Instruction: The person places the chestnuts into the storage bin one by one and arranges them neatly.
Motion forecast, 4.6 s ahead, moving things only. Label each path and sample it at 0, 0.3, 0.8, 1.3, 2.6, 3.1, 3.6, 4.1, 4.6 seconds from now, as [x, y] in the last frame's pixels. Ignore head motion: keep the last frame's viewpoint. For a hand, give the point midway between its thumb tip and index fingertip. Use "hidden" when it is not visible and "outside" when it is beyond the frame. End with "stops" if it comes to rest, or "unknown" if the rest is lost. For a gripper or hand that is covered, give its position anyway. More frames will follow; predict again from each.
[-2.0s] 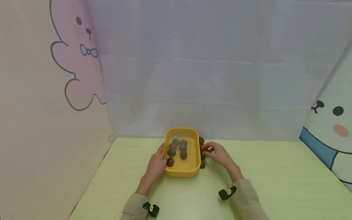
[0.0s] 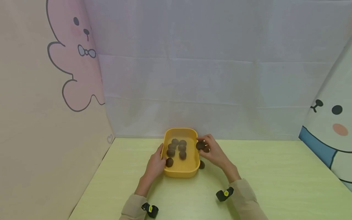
brown chestnut: [200, 145] [196, 148] [186, 153] [182, 159] [181, 163] stops
brown chestnut: hidden hidden hidden [206, 152] [206, 152] [207, 150] [207, 147] [205, 139] [194, 136]
right hand: [197, 146] [193, 148] [183, 154] [179, 162] [204, 145] [203, 151] [205, 148] [201, 140] [193, 137]

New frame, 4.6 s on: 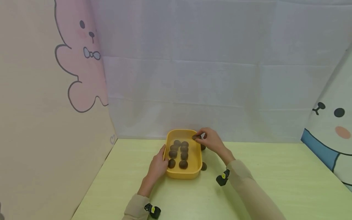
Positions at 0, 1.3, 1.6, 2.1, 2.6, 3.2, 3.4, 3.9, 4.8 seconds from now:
brown chestnut: [196, 137] [192, 146] stops
brown chestnut: [203, 148] [203, 148] [203, 148] [203, 148] [204, 145] [205, 138] [204, 136] [195, 138] [192, 147]
right hand: [195, 138] [190, 143] [197, 135] [201, 142] [200, 146] [202, 139] [202, 136] [193, 139] [190, 150]

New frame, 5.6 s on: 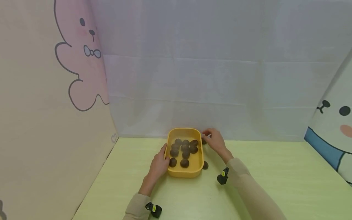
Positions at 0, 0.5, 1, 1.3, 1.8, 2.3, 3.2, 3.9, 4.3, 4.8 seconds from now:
brown chestnut: [204, 141] [205, 140] [205, 140] [205, 135] [203, 135] [198, 142] [193, 154] [194, 158] stops
right hand: [202, 135] [202, 139] [202, 140] [204, 135] [202, 135] [196, 143] [192, 152] [202, 148] [203, 155] [201, 164]

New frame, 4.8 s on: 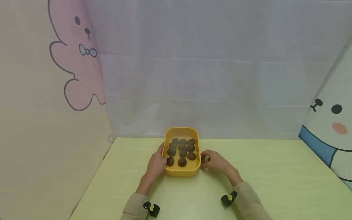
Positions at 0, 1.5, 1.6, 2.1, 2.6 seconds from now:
brown chestnut: [203, 163] [194, 154] [193, 155] [192, 157] [191, 162]
right hand: [199, 163] [192, 155] [191, 155] [188, 159] [188, 162]

